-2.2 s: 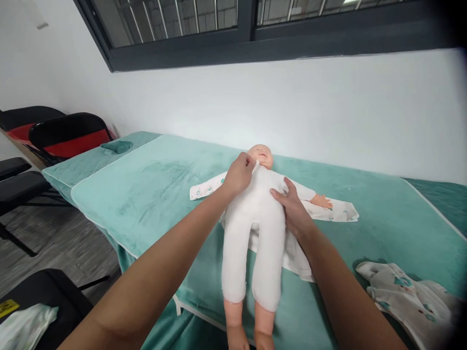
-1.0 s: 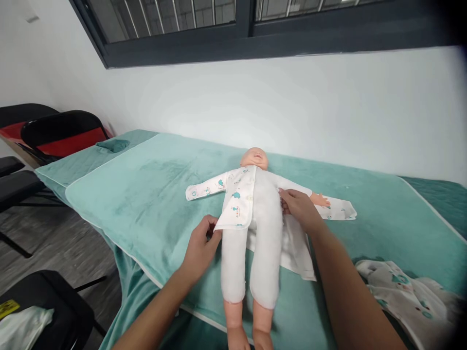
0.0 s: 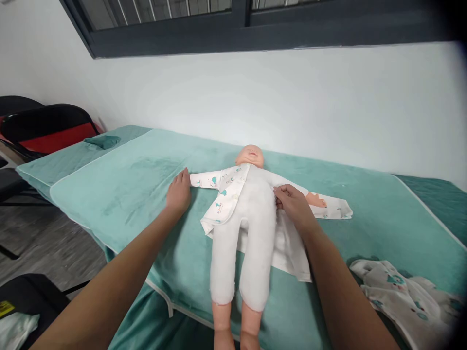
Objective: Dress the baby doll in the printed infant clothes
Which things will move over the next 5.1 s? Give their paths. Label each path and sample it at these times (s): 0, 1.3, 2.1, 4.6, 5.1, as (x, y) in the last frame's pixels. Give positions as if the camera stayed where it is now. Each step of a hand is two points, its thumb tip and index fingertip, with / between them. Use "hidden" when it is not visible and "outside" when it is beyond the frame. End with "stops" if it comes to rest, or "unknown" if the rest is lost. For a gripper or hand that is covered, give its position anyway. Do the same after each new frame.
white printed baby shirt: (242, 196) (242, 195) (242, 198) hidden (265, 206)
left hand: (184, 185)/(186, 170) (178, 182)/(177, 180) (210, 225)/(214, 215) (283, 189)/(289, 178) (285, 180)/(296, 180)

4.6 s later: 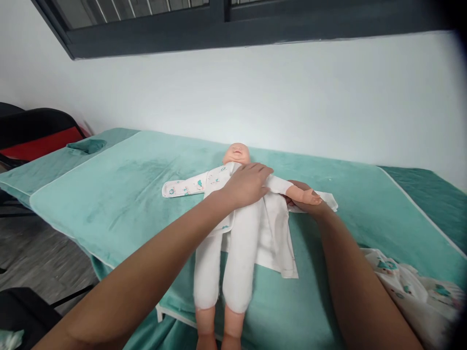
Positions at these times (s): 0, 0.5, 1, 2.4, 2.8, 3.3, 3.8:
baby doll with white cloth body: (235, 206) (230, 198) (227, 194) (227, 211) stops
white printed baby shirt: hidden (253, 205) (254, 203) (241, 196) (243, 199) (230, 201) (218, 204)
left hand: (267, 187)/(274, 176) (270, 179)/(281, 178) (269, 181)/(271, 174) (249, 160)/(253, 155) (242, 158)/(243, 153) (245, 167)/(243, 165) (224, 170)/(227, 171)

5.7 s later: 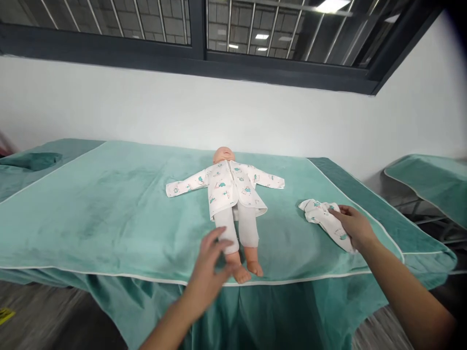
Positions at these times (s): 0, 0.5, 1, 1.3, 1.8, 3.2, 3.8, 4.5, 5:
baby doll with white cloth body: (233, 196) (230, 189) (227, 181) (230, 178) stops
white printed baby shirt: (232, 185) (232, 185) (232, 185) (232, 185) (225, 170) (228, 166) stops
white printed baby pants: (328, 221) (324, 220) (323, 221) (322, 219) (319, 219) (228, 241) (226, 254) (235, 280) (230, 244)
left hand: (234, 258)/(233, 243) (240, 252)/(247, 244) (236, 232)/(238, 225) (210, 204)/(206, 196) (202, 197)/(200, 191) (220, 196)/(225, 194) (226, 233)/(228, 219) (234, 262)/(236, 250) (243, 215)/(242, 213)
right hand: (329, 206)/(333, 208) (326, 211)/(330, 210) (325, 212)/(331, 210) (326, 213)/(331, 211) (324, 213)/(324, 209) (246, 256)/(247, 256) (238, 256)/(234, 260) (250, 252)/(242, 253) (248, 216)/(243, 214)

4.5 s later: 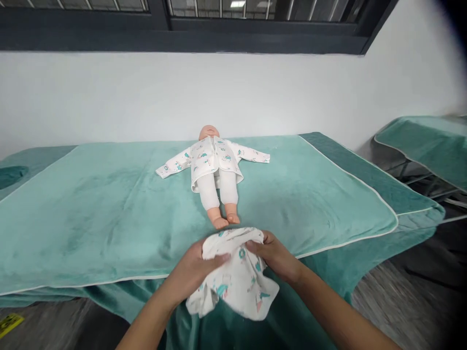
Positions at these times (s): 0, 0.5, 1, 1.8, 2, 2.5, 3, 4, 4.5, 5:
white printed baby pants: (233, 272) (227, 236) (225, 211) (218, 193) (215, 190) (214, 190) (220, 187) (220, 199) (225, 222) (224, 233)
left hand: (230, 255)/(232, 242) (235, 204)/(235, 202) (231, 189)/(233, 183) (216, 166)/(211, 165) (212, 157)/(208, 164) (208, 159)/(209, 161) (211, 164)/(212, 163) (218, 186)/(215, 181) (214, 212)/(215, 212) (210, 238)/(206, 242)
right hand: (246, 241)/(239, 244) (241, 204)/(237, 202) (244, 185)/(241, 184) (224, 171)/(220, 166) (209, 168)/(209, 171) (215, 180)/(211, 179) (220, 180)/(214, 180) (215, 186)/(209, 187) (218, 202)/(217, 203) (216, 209)/(222, 208)

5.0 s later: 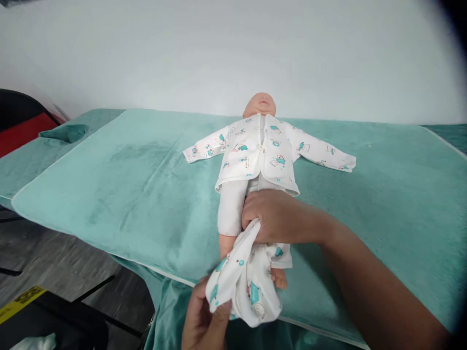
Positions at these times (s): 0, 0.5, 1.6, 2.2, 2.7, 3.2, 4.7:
white printed baby shirt: (260, 151) (260, 151) (260, 151) (263, 141) (260, 149) (257, 152) (254, 153)
white printed baby pants: (250, 268) (245, 252) (244, 218) (249, 224) stops
left hand: (226, 289)/(221, 279) (219, 240)/(220, 247) (211, 170)/(214, 181) (245, 172)/(246, 163) (192, 159)/(188, 164) (217, 180)/(219, 180) (205, 172)/(207, 169)
right hand: (246, 235)/(254, 235) (244, 224)/(258, 227) (239, 201)/(243, 199) (265, 167)/(269, 175) (347, 161)/(347, 172) (292, 201)/(288, 200) (320, 174)/(331, 169)

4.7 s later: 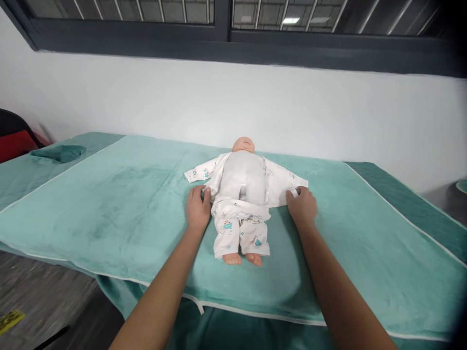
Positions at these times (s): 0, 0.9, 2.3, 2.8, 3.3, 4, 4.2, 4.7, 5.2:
left hand: (209, 190)/(209, 188) (208, 193)/(210, 184) (216, 198)/(220, 197) (219, 198)/(218, 201) (221, 199)/(219, 202) (220, 198)/(219, 201) (220, 198)/(219, 201) (220, 198)/(219, 201) (219, 202)/(218, 204)
right hand: (289, 192)/(295, 189) (299, 192)/(296, 185) (269, 202)/(268, 204) (266, 216)/(268, 212) (269, 200)/(272, 201) (267, 206)/(266, 207) (266, 210)/(265, 208) (267, 204)/(264, 203) (267, 203)/(263, 204)

